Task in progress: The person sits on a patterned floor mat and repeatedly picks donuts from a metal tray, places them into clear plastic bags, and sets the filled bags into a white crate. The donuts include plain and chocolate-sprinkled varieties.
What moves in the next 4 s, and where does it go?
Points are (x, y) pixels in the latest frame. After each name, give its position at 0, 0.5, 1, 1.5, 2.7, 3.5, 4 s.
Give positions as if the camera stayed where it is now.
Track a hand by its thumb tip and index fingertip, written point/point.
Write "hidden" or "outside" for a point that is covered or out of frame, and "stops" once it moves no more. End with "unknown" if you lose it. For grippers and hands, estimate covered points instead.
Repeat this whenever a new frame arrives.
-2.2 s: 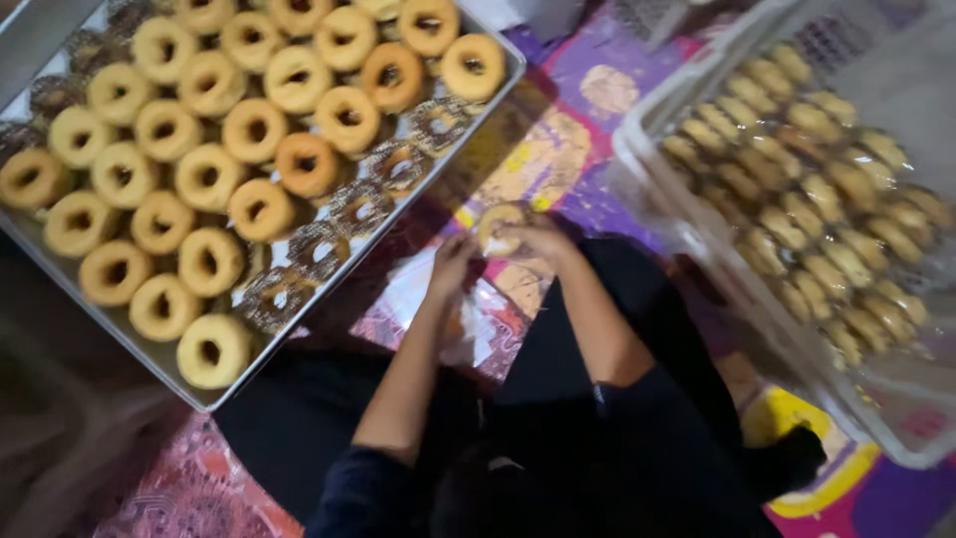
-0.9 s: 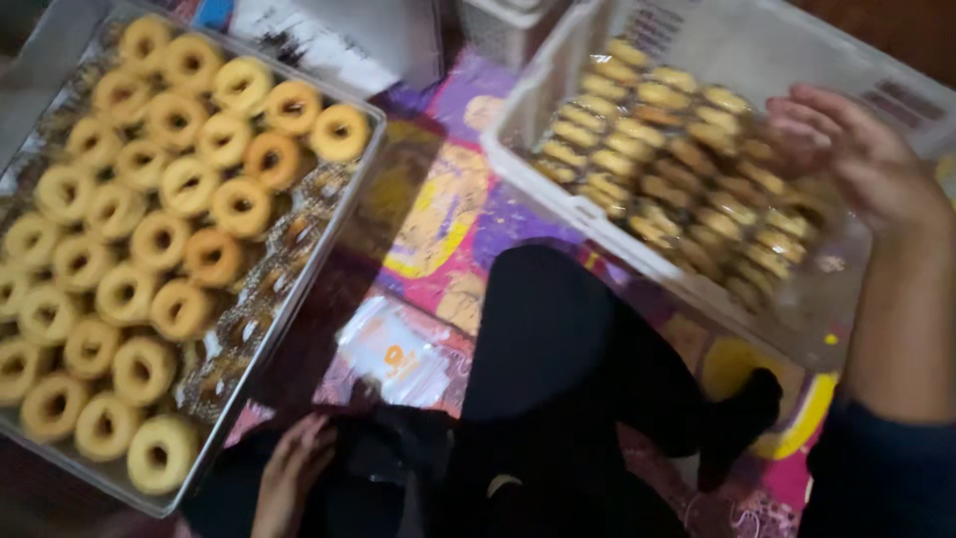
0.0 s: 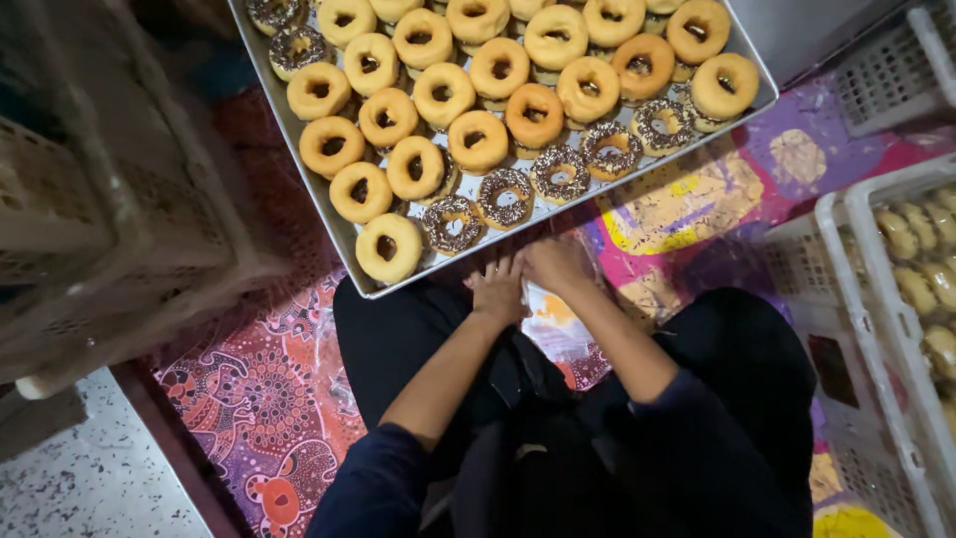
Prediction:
pale donut with chocolate sprinkles on one side: (388, 248) (388, 248) (388, 248) (369, 249) (563, 287) (598, 434) (664, 410)
clear plastic bag with yellow logo: (556, 306) (550, 292) (556, 289) (246, 303) (566, 307) (614, 441) (667, 401)
left hand: (528, 317)/(520, 250) (527, 317)/(536, 250) (542, 314)/(526, 252) (220, 293)/(247, 271) (573, 310)/(568, 286) (586, 429)/(604, 433) (648, 371)/(662, 363)
right hand: (529, 268)/(531, 264) (550, 242)/(552, 236) (538, 270)/(543, 268) (412, 260)/(378, 249) (601, 347)/(627, 318) (675, 364)/(705, 285) (715, 380)/(699, 359)

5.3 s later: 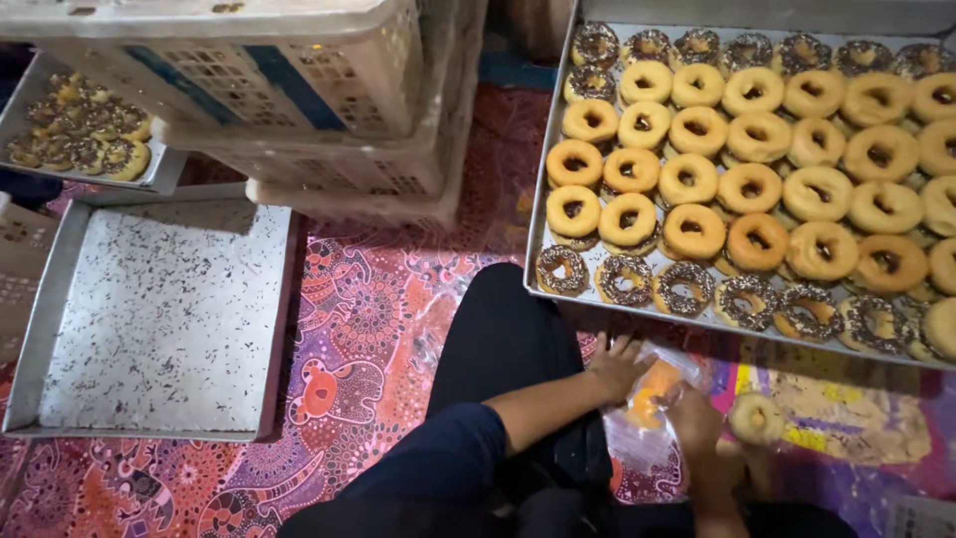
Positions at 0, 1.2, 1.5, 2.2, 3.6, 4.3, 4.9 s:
golden donut with chocolate sprinkles on one side: (943, 329) (943, 329) (943, 329) (943, 329) outside (856, 412) (558, 467)
clear plastic bag with yellow logo: (653, 392) (653, 409) (676, 456) (700, 494) (656, 372) (729, 368) (663, 363)
left hand: (626, 409)/(656, 354) (671, 374)/(691, 375) (693, 391)/(729, 424) (733, 470)/(751, 462) (637, 331)/(659, 342) (702, 312)/(744, 326) (638, 320)/(671, 327)
right hand: (650, 399)/(670, 400) (693, 521)/(687, 464) (729, 466)/(746, 452) (739, 482)/(748, 452) outside (880, 449)/(869, 428) (610, 458)/(590, 437)

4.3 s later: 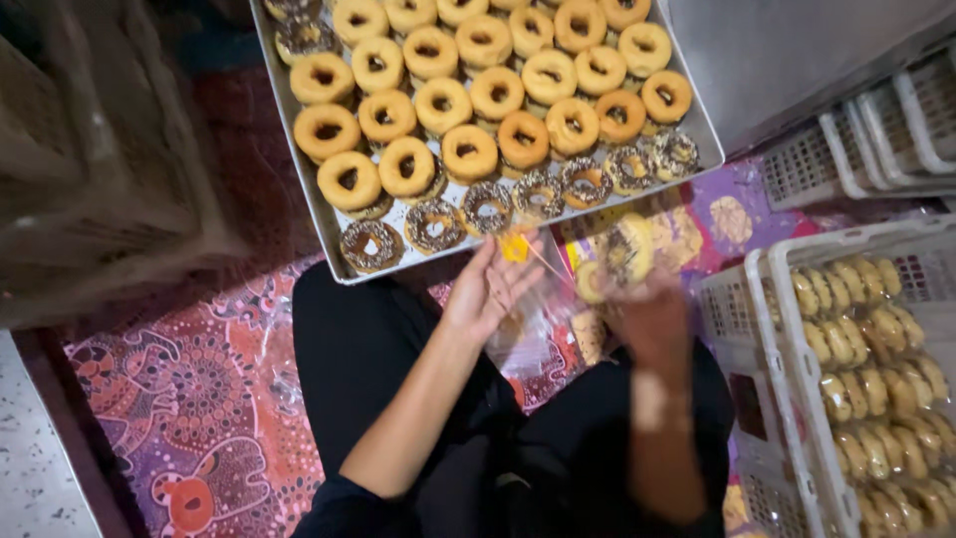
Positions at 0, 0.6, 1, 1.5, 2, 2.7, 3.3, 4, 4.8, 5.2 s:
golden donut with chocolate sprinkles on one side: (627, 251) (448, 437) (449, 436) (535, 392) (557, 383) (338, 319) (550, 373) (464, 373) (382, 373) (376, 374)
clear plastic bag with yellow logo: (530, 269) (483, 294) (461, 308) (509, 318) (555, 356) (333, 315) (550, 369) (572, 504) (381, 373) (371, 376)
left hand: (487, 233)/(524, 227) (442, 270)/(473, 259) (417, 278)/(453, 266) (464, 274)/(497, 267) (554, 346)/(548, 304) (324, 315)/(344, 285) (540, 362)/(537, 334) (571, 466)/(585, 465) (352, 405)/(355, 403) (341, 379)/(335, 374)
right hand: (652, 270)/(640, 258) (484, 400)/(463, 392) (436, 467)/(448, 402) (574, 384)/(540, 360) (582, 387)/(562, 353) (535, 318)/(550, 284) (576, 370)/(571, 358) (616, 416)/(624, 339) (418, 377)/(413, 376) (406, 373)/(407, 371)

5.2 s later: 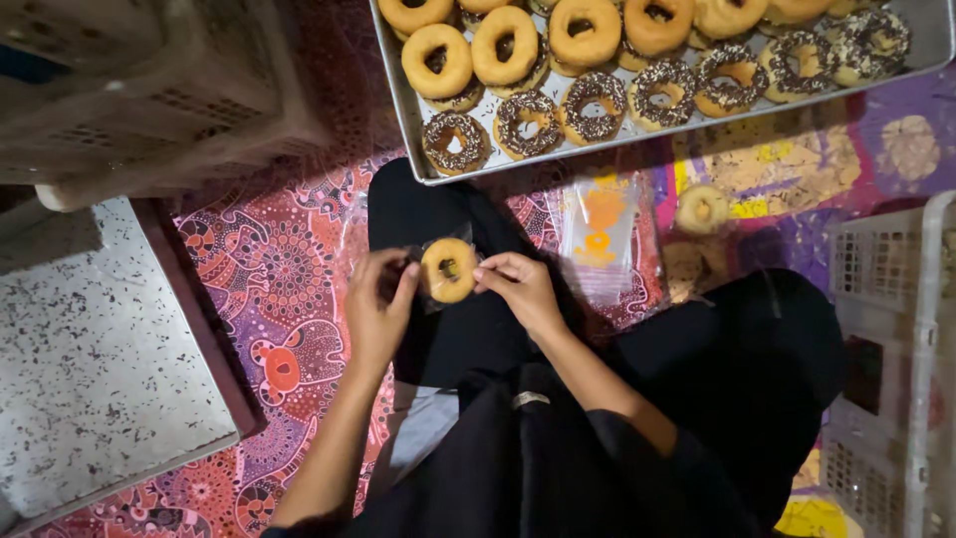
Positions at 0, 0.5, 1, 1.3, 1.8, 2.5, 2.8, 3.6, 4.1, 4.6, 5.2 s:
golden donut with chocolate sprinkles on one side: (448, 271) (453, 270) (559, 251) (723, 205) stops
clear plastic bag with yellow logo: (445, 271) (453, 270) (559, 251) (723, 205) stops
golden donut with chocolate sprinkles on one side: (584, 28) (584, 28) (584, 28) (584, 28) (584, 28) (584, 28) (584, 28) (623, 21) (640, 234) (676, 279) (632, 344)
clear plastic bag with yellow logo: hidden hidden hidden (622, 237) (656, 216) (627, 262) (640, 259) (503, 125) (652, 195) (698, 277) (668, 339)
left hand: (418, 268)/(413, 261) (371, 232)/(361, 231) (398, 251)/(389, 228) (600, 226)/(599, 218) (634, 241)/(639, 223) (621, 242)/(644, 250) (611, 254)/(611, 219) (450, 76)/(505, 64) (660, 185)/(665, 146) (680, 255)/(677, 220) (659, 341)/(676, 338)
right hand: (480, 274)/(480, 273) (478, 275)/(483, 271) (588, 251)/(595, 238) (729, 205)/(756, 200) (694, 204)/(691, 195) (610, 285)/(622, 275) (608, 278)/(610, 261) (627, 54)/outside (688, 246)/(679, 197) (739, 267)/(737, 250) (834, 282)/(893, 248)

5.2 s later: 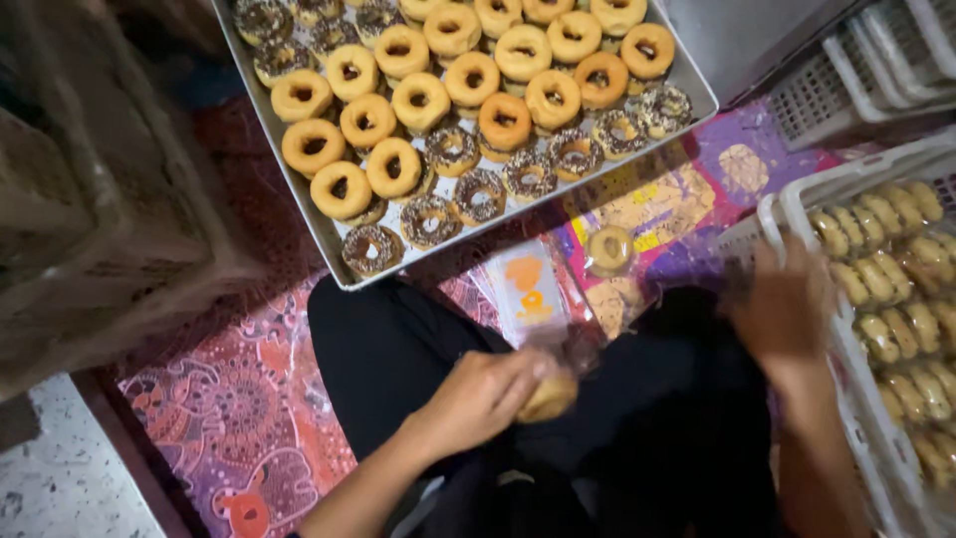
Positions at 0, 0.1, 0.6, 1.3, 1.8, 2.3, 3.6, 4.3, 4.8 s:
golden donut with chocolate sprinkles on one side: (609, 248) (609, 248) (609, 248) (609, 248) (547, 291) (473, 342) hidden hidden hidden
clear plastic bag with yellow logo: (609, 248) (609, 248) (609, 248) (609, 248) (547, 291) (473, 342) hidden hidden hidden
golden donut with chocolate sprinkles on one side: (547, 395) (533, 393) (472, 389) (535, 290) (579, 253) (439, 346) hidden hidden hidden
clear plastic bag with yellow logo: (556, 381) (569, 435) (473, 385) (541, 287) (591, 248) (450, 345) hidden hidden hidden
left hand: (551, 386)/(565, 379) (565, 407)/(580, 406) (432, 367)/(441, 353) (514, 309)/(510, 293) (607, 243)/(584, 235) (433, 333)/(471, 324) (587, 345)/(608, 357) (530, 329)/(550, 334) (512, 303)/(485, 261)
right hand: (680, 297)/(710, 260) (640, 362)/(661, 285) (484, 350)/(469, 343) (555, 296)/(560, 278) (612, 251)/(606, 247) (609, 292)/(609, 266) (826, 232)/(856, 201) (916, 181)/(946, 158) (639, 236)/(635, 220)

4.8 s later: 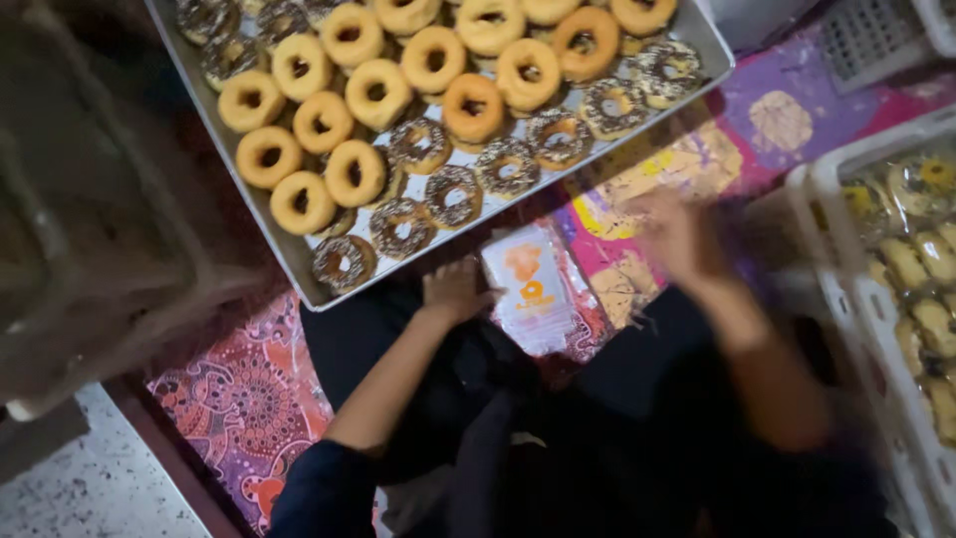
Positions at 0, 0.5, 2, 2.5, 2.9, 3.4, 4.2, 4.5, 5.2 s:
golden donut with chocolate sprinkles on one side: (433, 58) (433, 58) (551, 363) (543, 408) (551, 386) (549, 348) (472, 475) (513, 451) (359, 360)
clear plastic bag with yellow logo: (527, 284) (531, 288) (527, 316) (518, 313) (546, 343) (558, 352) (509, 449) (516, 422) (370, 351)
left hand: (503, 295)/(474, 250) (517, 303)/(495, 242) (477, 272)/(511, 257) (472, 268)/(491, 262) (526, 324)/(517, 274) (548, 344)/(542, 300) (489, 436)/(505, 435) (448, 405)/(454, 405) (337, 375)/(339, 371)
right hand: (633, 227)/(628, 209) (504, 280)/(513, 269) (597, 355)/(572, 321) (581, 405)/(573, 357) (591, 383)/(580, 334) (569, 388)/(609, 352) (623, 362)/(642, 291) (517, 438)/(528, 404) (407, 336)/(402, 333)

